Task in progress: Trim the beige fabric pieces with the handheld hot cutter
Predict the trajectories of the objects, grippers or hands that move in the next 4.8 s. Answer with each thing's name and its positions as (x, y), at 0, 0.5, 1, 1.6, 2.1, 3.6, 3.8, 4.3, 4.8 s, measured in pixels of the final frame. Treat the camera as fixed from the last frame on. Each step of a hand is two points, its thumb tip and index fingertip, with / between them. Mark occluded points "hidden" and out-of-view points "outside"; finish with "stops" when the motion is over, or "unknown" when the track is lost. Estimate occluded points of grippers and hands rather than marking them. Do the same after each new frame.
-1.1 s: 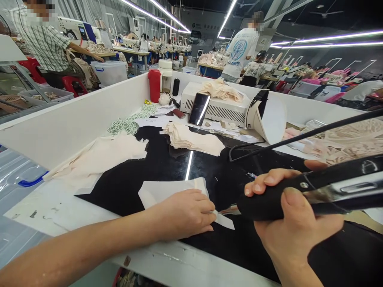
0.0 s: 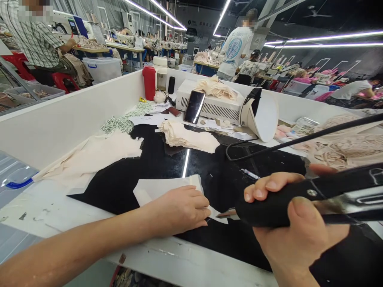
black handheld hot cutter: (314, 201) (315, 202) (323, 196) (313, 166) (284, 153) (274, 166) (274, 167) (292, 167) (292, 178)
beige fabric piece: (172, 191) (173, 192) (172, 190) (186, 214) (177, 214) (172, 218) (173, 218) (180, 208) (180, 209)
left hand: (207, 224)/(204, 218) (207, 223)/(203, 217) (207, 214)/(205, 210) (191, 206)/(185, 215) (198, 204)/(206, 190) (192, 206)/(210, 190) (192, 206)/(210, 189) (180, 206)/(190, 212) (184, 186)/(196, 190)
right hand: (283, 186)/(307, 167) (285, 189)/(312, 169) (278, 186)/(312, 168) (268, 158)/(286, 155) (242, 151)/(260, 153) (232, 166)/(247, 161) (232, 166)/(246, 163) (243, 163)/(257, 162) (237, 174)/(260, 168)

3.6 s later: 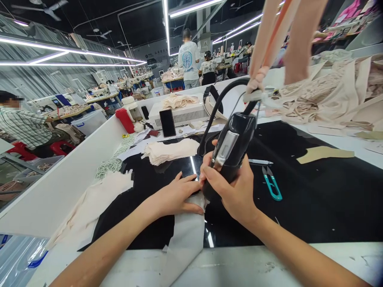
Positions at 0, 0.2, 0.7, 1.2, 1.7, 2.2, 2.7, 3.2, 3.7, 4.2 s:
black handheld hot cutter: (230, 151) (230, 152) (235, 149) (241, 156) (258, 164) (237, 142) (218, 140) (226, 139) (226, 144) (225, 145)
beige fabric piece: (187, 235) (188, 235) (188, 221) (190, 222) (188, 227) (193, 228) (193, 232) (193, 231) (192, 230) (192, 228)
left hand: (202, 215)/(212, 192) (202, 215)/(211, 191) (187, 219)/(199, 222) (186, 198)/(198, 197) (190, 202)/(197, 201) (193, 205)/(200, 204) (195, 205)/(202, 203) (194, 206)/(202, 205) (194, 206)/(201, 204) (189, 205)/(201, 205)
right hand: (199, 165)/(213, 155) (200, 166)/(212, 158) (200, 161)/(217, 154) (204, 171)/(221, 158) (219, 178)/(234, 156) (205, 151)/(223, 137) (192, 151)/(207, 141) (197, 153)/(214, 139) (198, 156)/(213, 142) (199, 156)/(213, 141)

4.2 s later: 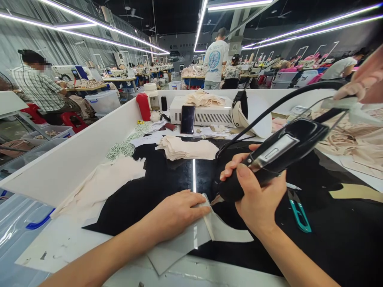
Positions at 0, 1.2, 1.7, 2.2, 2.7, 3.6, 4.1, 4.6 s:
black handheld hot cutter: (271, 158) (279, 163) (291, 165) (307, 169) (341, 188) (328, 181) (319, 177) (310, 169)
beige fabric piece: (196, 232) (198, 232) (198, 233) (198, 231) (186, 211) (187, 210) (188, 213) (189, 213)
left hand: (198, 208)/(209, 211) (204, 219)/(211, 222) (203, 220)/(214, 223) (199, 219)/(213, 221) (215, 233)/(221, 230) (210, 231)/(221, 228) (221, 233)/(226, 231) (223, 235)/(229, 232)
right hand: (234, 162)/(251, 149) (233, 167)/(254, 154) (242, 170)/(260, 156) (253, 174)/(274, 160) (275, 189)/(293, 174) (272, 182)/(285, 166) (254, 178)/(281, 166) (254, 172)/(273, 161)

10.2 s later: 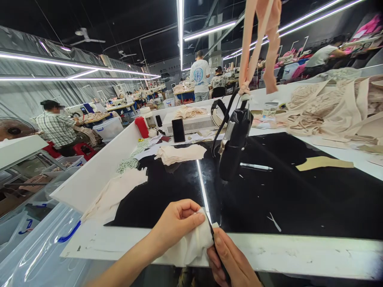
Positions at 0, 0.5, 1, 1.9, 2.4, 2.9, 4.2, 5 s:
beige fabric piece: (191, 243) (193, 246) (192, 247) (193, 249) (187, 258) (177, 261) (180, 209) (178, 154)
teal thread snips: hidden hidden (216, 244) (227, 234) (233, 229) (228, 237) (257, 190) (257, 190)
left hand: (215, 217)/(203, 220) (222, 225)/(205, 225) (221, 224)/(205, 226) (221, 227)/(206, 230) (213, 234)/(200, 240) (207, 235)/(192, 243) (183, 201)/(189, 210) (173, 140)/(171, 152)

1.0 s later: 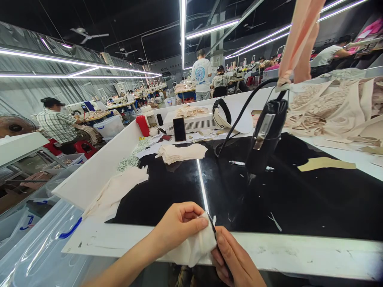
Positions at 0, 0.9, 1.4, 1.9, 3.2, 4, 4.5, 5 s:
beige fabric piece: (194, 245) (195, 247) (189, 256) (179, 258) (184, 208) (181, 153) (185, 151) (182, 153)
teal thread snips: (217, 242) (228, 233) (233, 228) (229, 236) (262, 188) stops
left hand: (222, 222)/(206, 225) (222, 226)/(206, 228) (214, 232)/(200, 238) (209, 233)/(193, 241) (184, 199)/(190, 208) (174, 139)/(172, 150) (175, 148)/(173, 151) (157, 157)/(154, 158)

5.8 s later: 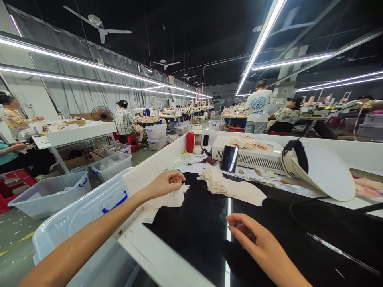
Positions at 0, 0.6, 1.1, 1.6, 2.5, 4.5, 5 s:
beige fabric piece: (168, 197) (209, 246) (212, 253) (249, 251) (239, 257) (249, 265) (249, 267)
left hand: (183, 185)/(183, 184) (227, 227)/(217, 221) (229, 231)/(215, 235) (243, 252)/(236, 248) outside/(250, 286) (256, 245)/(252, 234) (245, 240)/(252, 242)

